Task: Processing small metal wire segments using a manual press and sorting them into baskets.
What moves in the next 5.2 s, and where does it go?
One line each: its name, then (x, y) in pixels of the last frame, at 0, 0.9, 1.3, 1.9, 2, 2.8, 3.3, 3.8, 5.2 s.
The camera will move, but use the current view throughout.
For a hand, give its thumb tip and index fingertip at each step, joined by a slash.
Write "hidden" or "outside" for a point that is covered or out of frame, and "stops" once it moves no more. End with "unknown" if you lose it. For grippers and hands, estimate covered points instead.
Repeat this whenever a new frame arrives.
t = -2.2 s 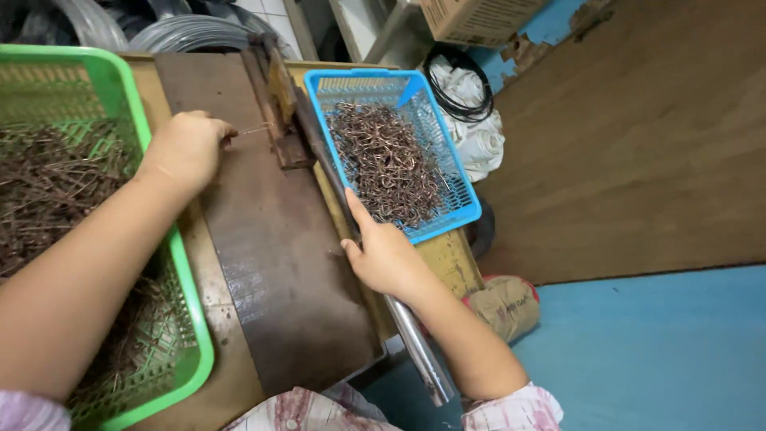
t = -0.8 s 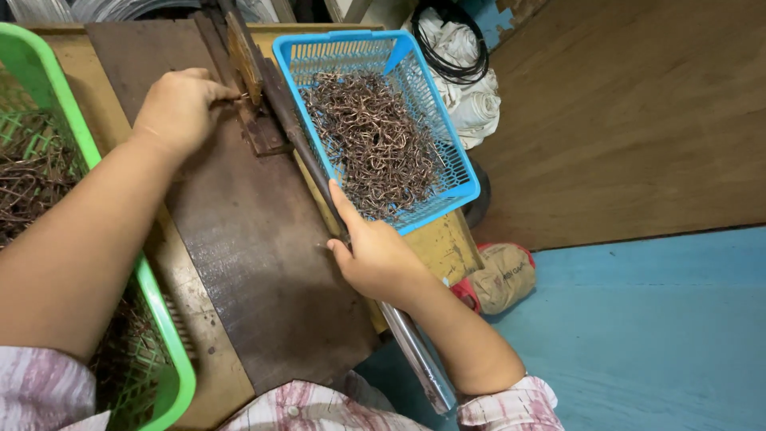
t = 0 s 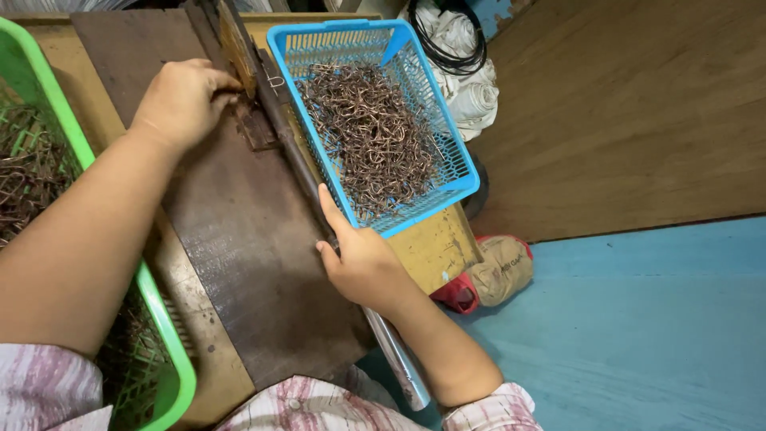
bent copper wire piece: (254, 89) (252, 88) (254, 90) (254, 90) (254, 90) (254, 90) (254, 90) (252, 107) (293, 121)
left hand: (230, 97)/(241, 84) (229, 90)/(239, 82) (268, 129)/(270, 82) (384, 205)/(384, 167) (384, 206)/(387, 166) (383, 214)/(385, 181) (382, 210)/(384, 175) (239, 107)/(223, 84) (271, 163)/(266, 153)
right hand: (322, 246)/(322, 187) (320, 246)/(321, 185) (320, 243)/(333, 201) (313, 251)/(338, 255) (311, 244)/(338, 248) (319, 245)/(338, 257) (320, 241)/(337, 255) (320, 245)/(330, 192) (319, 251)/(331, 195)

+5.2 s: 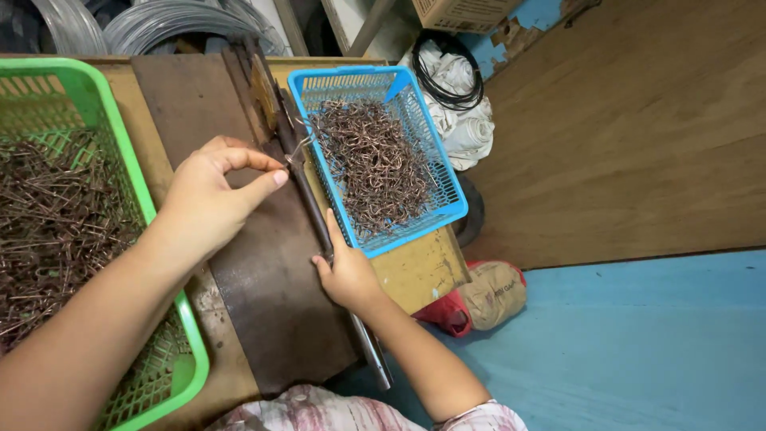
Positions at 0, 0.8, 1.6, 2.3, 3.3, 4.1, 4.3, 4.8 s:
long metal press lever: (323, 233) (318, 231) (324, 234) (323, 218) (323, 221) stops
left hand: (278, 178)/(275, 170) (298, 205)/(169, 61) (101, 215)/(99, 200) (115, 233)/(82, 186) (2, 218)/(24, 201) (2, 194)/outside outside/(29, 160) (19, 178)/(68, 192)
right hand: (316, 260)/(330, 210) (312, 256)/(326, 210) (310, 254)/(323, 208) (324, 246)/(327, 195) (320, 249)/(320, 200) stops

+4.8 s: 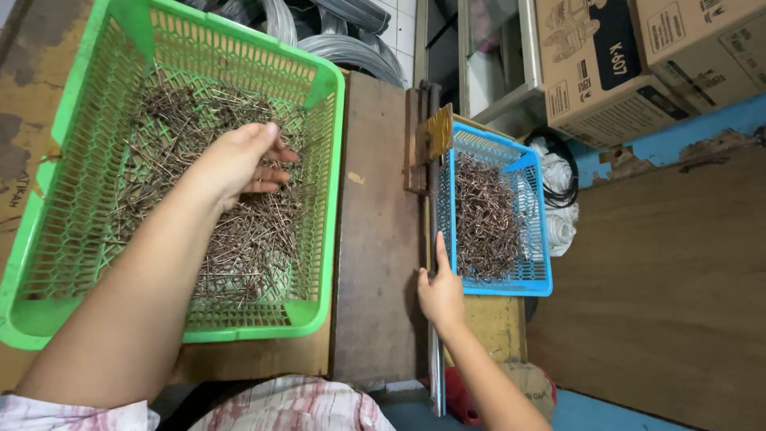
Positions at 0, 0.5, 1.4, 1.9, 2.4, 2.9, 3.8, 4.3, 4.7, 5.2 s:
long metal press lever: (433, 251) (435, 254) (449, 247) (457, 241) (454, 239) (442, 239) (439, 240) (428, 250) stops
bent copper wire piece: hidden (308, 148) (382, 152) (399, 155) (406, 156) (407, 155) (406, 153) (420, 155) stops
left hand: (274, 126)/(288, 147) (298, 168)/(295, 147) (367, 157)/(379, 152) (383, 158)/(392, 151) (396, 160)/(403, 153) (397, 159)/(404, 152) (395, 159)/(399, 138) (482, 265)/(489, 237) (481, 262)/(485, 235) (479, 262)/(483, 236)
right hand: (420, 272)/(438, 231) (422, 275)/(440, 234) (434, 276)/(452, 227) (444, 274)/(457, 226) (441, 273)/(455, 225) (431, 272)/(442, 231) (430, 272)/(445, 233) (416, 271)/(426, 280) stops

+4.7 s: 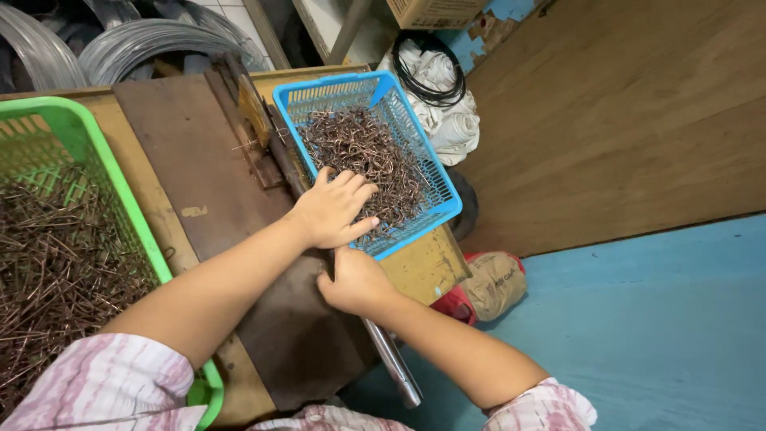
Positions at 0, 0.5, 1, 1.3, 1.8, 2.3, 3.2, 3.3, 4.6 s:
left hand: (379, 222)/(373, 189) (377, 222)/(372, 190) (373, 225)/(369, 194) (372, 226)/(370, 195) (373, 225)/(371, 194) (372, 228)/(369, 196) (244, 142)/(220, 131) (240, 145)/(236, 139) (239, 149)/(237, 143)
right hand: (319, 271)/(337, 264) (324, 263)/(339, 266) (324, 261)/(337, 269) (324, 259)/(337, 271) (327, 260)/(338, 270) (326, 264)/(336, 271) (316, 269)/(316, 219) (316, 267)/(315, 219) (321, 276)/(321, 214)

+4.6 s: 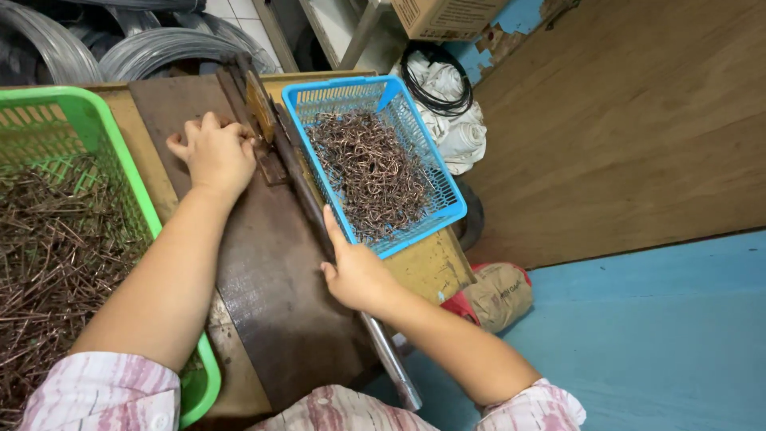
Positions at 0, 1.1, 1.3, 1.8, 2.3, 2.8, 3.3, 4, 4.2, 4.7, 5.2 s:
long metal press lever: (323, 231) (324, 230) (325, 231) (325, 233) (323, 233) (334, 235) (335, 217) (338, 221) stops
bent copper wire piece: (262, 139) (292, 158) (296, 155) hidden hidden hidden hidden hidden hidden hidden hidden
left hand: (248, 146)/(246, 141) (275, 165)/(276, 167) (271, 158)/(276, 167) (276, 173)/(274, 127) (237, 260)/(162, 161) (151, 277)/(57, 224) (172, 280)/(107, 225) (94, 280)/(108, 242) (80, 274)/(94, 250) (20, 230)/(30, 201) (63, 234)/(48, 193)
right hand: (323, 270)/(326, 208) (324, 263)/(332, 214) (324, 261)/(332, 214) (325, 262)/(331, 216) (322, 263)/(330, 216) (329, 260)/(336, 213) (339, 247)/(342, 195) (339, 246)/(342, 199) (339, 245)/(343, 200) (337, 249)/(340, 206) (336, 249)/(340, 208)

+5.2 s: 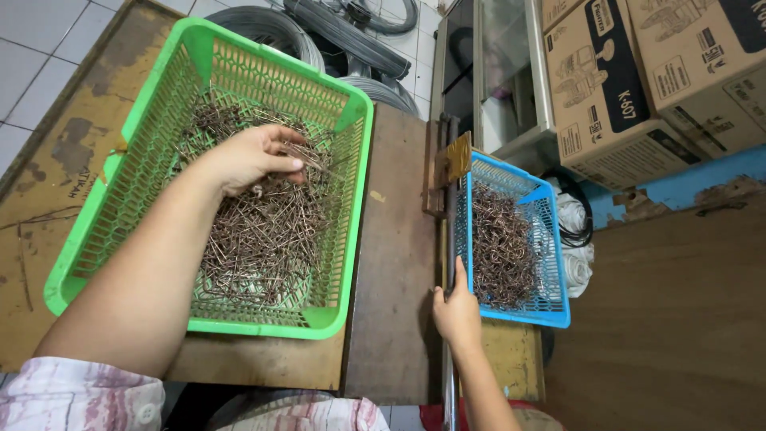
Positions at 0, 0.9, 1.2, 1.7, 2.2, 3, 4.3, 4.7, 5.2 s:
long metal press lever: (451, 272) (451, 274) (452, 274) (450, 275) (449, 275) (451, 271) (472, 260) stops
bent copper wire piece: hidden hidden hidden hidden (303, 151) (327, 168) (405, 174) (408, 173) (415, 178)
left hand: (298, 169)/(302, 142) (310, 172)/(308, 139) (305, 141)/(299, 138) (299, 157)/(302, 135) (302, 149)/(296, 127) (306, 176)/(297, 146) (390, 174)/(389, 169) (393, 174)/(392, 169) (406, 178)/(406, 172)
right hand: (438, 290)/(457, 259) (438, 291)/(455, 261) (438, 290)/(457, 262) (437, 291)/(456, 263) (436, 291)/(455, 263) (437, 292)/(459, 257) (461, 288)/(478, 242) stops

